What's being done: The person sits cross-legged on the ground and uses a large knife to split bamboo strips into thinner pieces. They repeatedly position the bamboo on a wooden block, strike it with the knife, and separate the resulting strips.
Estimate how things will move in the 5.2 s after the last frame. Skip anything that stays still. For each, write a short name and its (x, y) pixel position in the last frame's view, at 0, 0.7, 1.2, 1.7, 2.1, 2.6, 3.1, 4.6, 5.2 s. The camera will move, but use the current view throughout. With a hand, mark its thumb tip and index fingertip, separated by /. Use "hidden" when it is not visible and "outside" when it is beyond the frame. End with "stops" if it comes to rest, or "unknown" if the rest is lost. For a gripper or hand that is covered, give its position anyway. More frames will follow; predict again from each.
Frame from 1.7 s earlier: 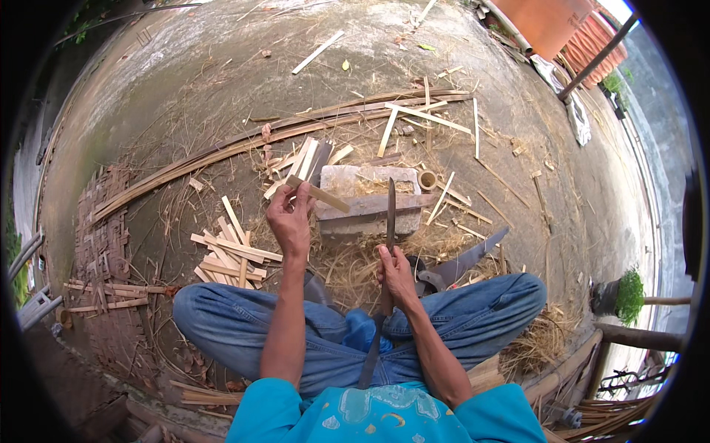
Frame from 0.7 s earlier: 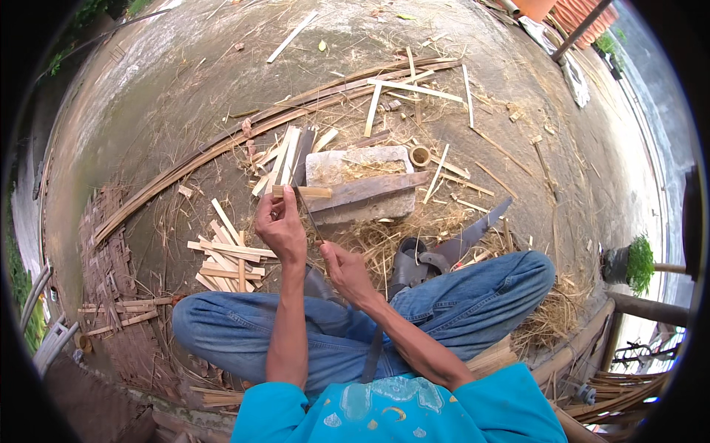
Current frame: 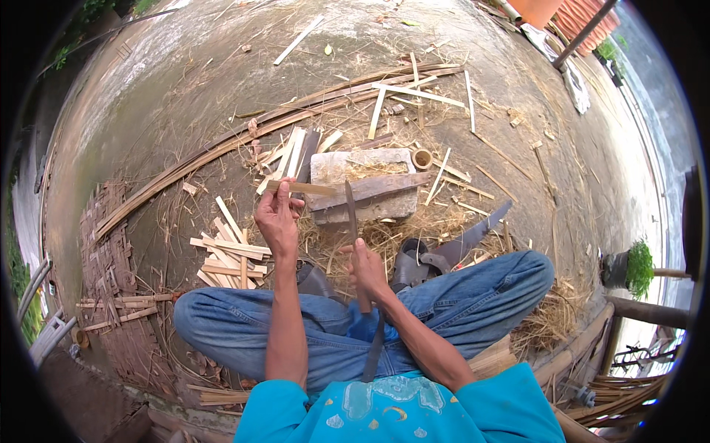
large knife with wooden handle: (355, 235) (317, 235) (347, 227) (315, 227) (353, 227) (369, 216) (437, 176) (359, 172) (359, 206)
short flat bamboo strip: (303, 187) (303, 198) (298, 199) (305, 197) (307, 195) (317, 173) (363, 193) (355, 228) (343, 199)
left hand: (283, 183)/(289, 181) (288, 192)/(288, 194) (279, 191)/(284, 189) (290, 193)/(291, 192) (296, 189)/(297, 184) (317, 187)/(328, 191) (351, 205)/(361, 218) (363, 215)/(366, 197) (341, 195)/(336, 175)
right hand: (358, 240)/(342, 255) (325, 248)/(321, 256) (353, 240)/(350, 259) (329, 240)/(322, 249) (358, 237)/(357, 252) (371, 229)/(368, 232) (431, 183)/(428, 185) (357, 197)/(359, 189) (360, 213)/(352, 230)

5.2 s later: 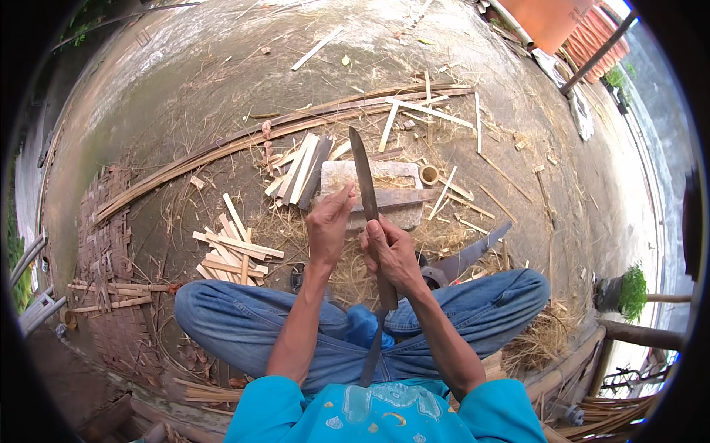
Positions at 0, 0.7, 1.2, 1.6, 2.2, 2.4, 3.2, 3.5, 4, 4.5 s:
large knife with wooden handle: (372, 213) (365, 209) (365, 209) (364, 208) (363, 206) (363, 205) (363, 200) (366, 203) (367, 201) (354, 197)
left hand: (353, 201)/(350, 182) (355, 208)/(353, 187) (356, 207)/(354, 187) (357, 208)/(355, 189) (358, 206)/(355, 188) (360, 216)/(338, 182) (353, 201)/(349, 187) (349, 199)/(349, 190) (357, 205)/(349, 188) (349, 186)/(348, 201)
right hand: (372, 220)/(362, 235) (376, 212)/(363, 247) (376, 212)/(362, 246) (369, 217)/(356, 205) (367, 215)/(361, 194) (366, 212)/(359, 193) (368, 202)/(357, 207) (377, 194)/(363, 224) (369, 207)/(357, 196) (362, 211)/(356, 189)

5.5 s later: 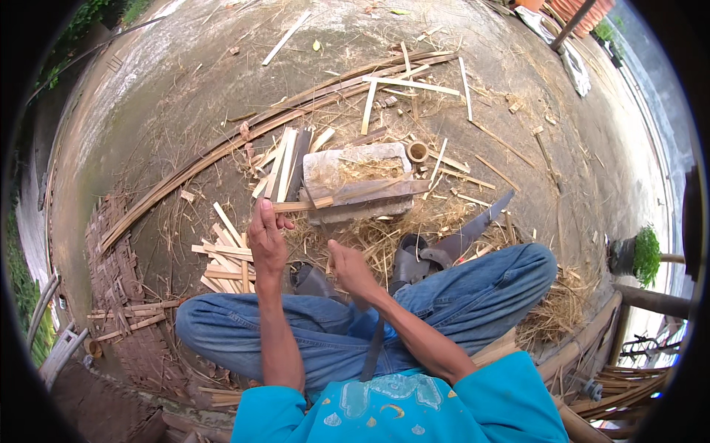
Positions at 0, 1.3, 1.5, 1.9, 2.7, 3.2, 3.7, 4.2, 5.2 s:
large knife with wooden handle: (326, 236) (350, 233) (350, 235) (314, 239) (332, 231) (357, 227) (373, 211) (434, 157) (429, 177)
short flat bamboo strip: (297, 206) (294, 202) (294, 201) (295, 199) (298, 198) (298, 193) (320, 172) (357, 180) (363, 191)
left hand: (261, 201)/(276, 213) (258, 198)/(276, 202) (258, 196)/(275, 194) (256, 195)/(272, 198) (269, 197)/(270, 190) (302, 189)/(302, 182) (326, 195)/(333, 197) (345, 210)/(349, 212) (350, 214)/(347, 209)
right hand: (323, 244)/(328, 262) (354, 243)/(357, 262) (359, 243)/(354, 268) (321, 250)/(331, 265) (338, 240)/(346, 260) (360, 234)/(363, 258) (372, 224)/(386, 231) (430, 170)/(443, 182) (426, 185)/(434, 205)

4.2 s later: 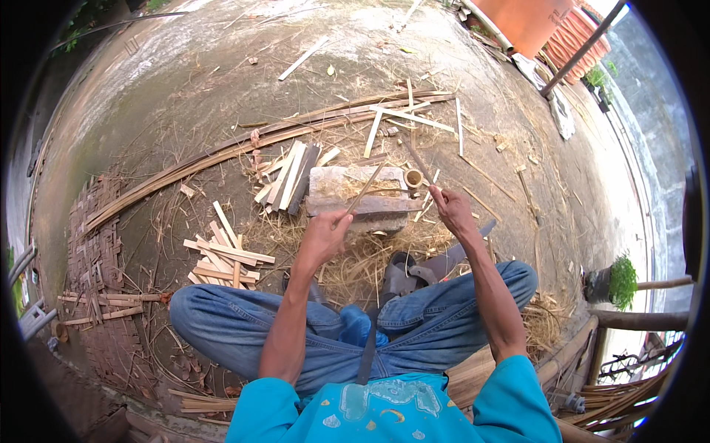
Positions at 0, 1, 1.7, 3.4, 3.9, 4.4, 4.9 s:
large knife with wooden handle: (429, 182) (423, 200) (363, 233) (324, 252) (329, 245) (347, 252) (345, 253)
short flat bamboo strip: (362, 194) (365, 204) (315, 211) (304, 207) (306, 201) (284, 218) (284, 242)
left hand: (349, 219)/(350, 222) (352, 223)/(348, 220) (293, 185)/(299, 180) (283, 199)/(281, 187) (284, 194)/(282, 181) (255, 191)/(250, 189) (253, 197)/(254, 201)
right hand: (426, 192)/(435, 205) (420, 206)/(424, 226) (353, 250)/(354, 252) (335, 258)/(336, 270) (340, 256)/(338, 271) (354, 253)/(343, 276) (333, 266)/(336, 272)

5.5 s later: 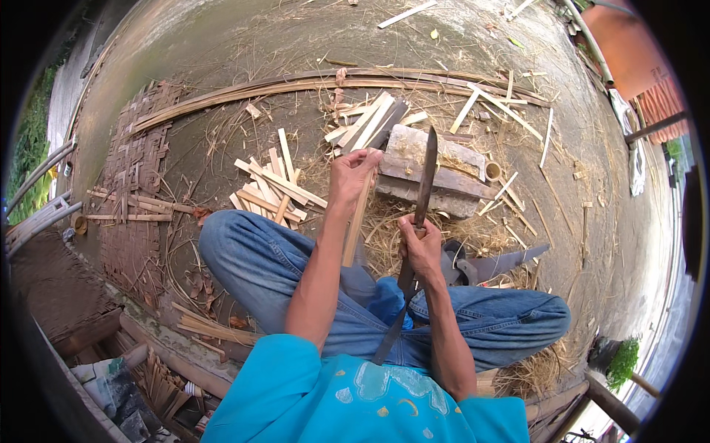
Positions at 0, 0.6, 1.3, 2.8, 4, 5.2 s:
large knife with wooden handle: (422, 210) (486, 233) (416, 225) (454, 238) (448, 233) (538, 346)
short flat bamboo strip: (358, 210) (280, 169) hidden hidden hidden hidden
left hand: (380, 154)/(376, 156) (288, 157)/(264, 145) (389, 185)/(384, 159) (430, 244)/(426, 242) outside outside
right hand: (399, 218)/(399, 223) (475, 225)/(471, 231) (410, 232)/(406, 239) (445, 232)/(441, 236) (451, 225)/(444, 230) (509, 349)/(520, 339)

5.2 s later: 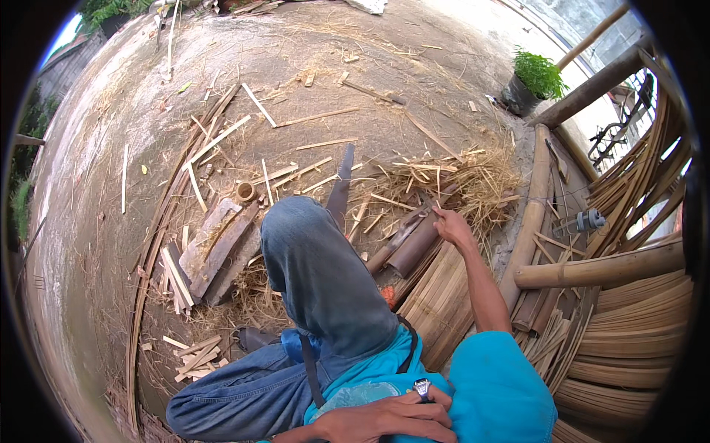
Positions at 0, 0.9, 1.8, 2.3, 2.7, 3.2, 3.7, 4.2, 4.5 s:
small knife with wooden handle: hidden (467, 220) hidden hidden hidden hidden (407, 246) (358, 219) hidden
long pale bamboo sliver: hidden (377, 178) (377, 178) (377, 178) (377, 178) (407, 163) (404, 168) stops
left hand: outside outside outside (387, 442)/(422, 416) (234, 320)/(242, 306) (254, 301)/(257, 298) (253, 309)/(256, 308) (259, 315)/(261, 313) (263, 315)/(263, 312)
right hand: (437, 224)/(434, 207) (467, 195)/(465, 197) (452, 217)/(451, 213) (452, 206)/(458, 198) (433, 216)/(436, 206) (431, 191)/(438, 182) (403, 243)/(402, 235) (359, 237)/(368, 236) (349, 236)/(359, 234)

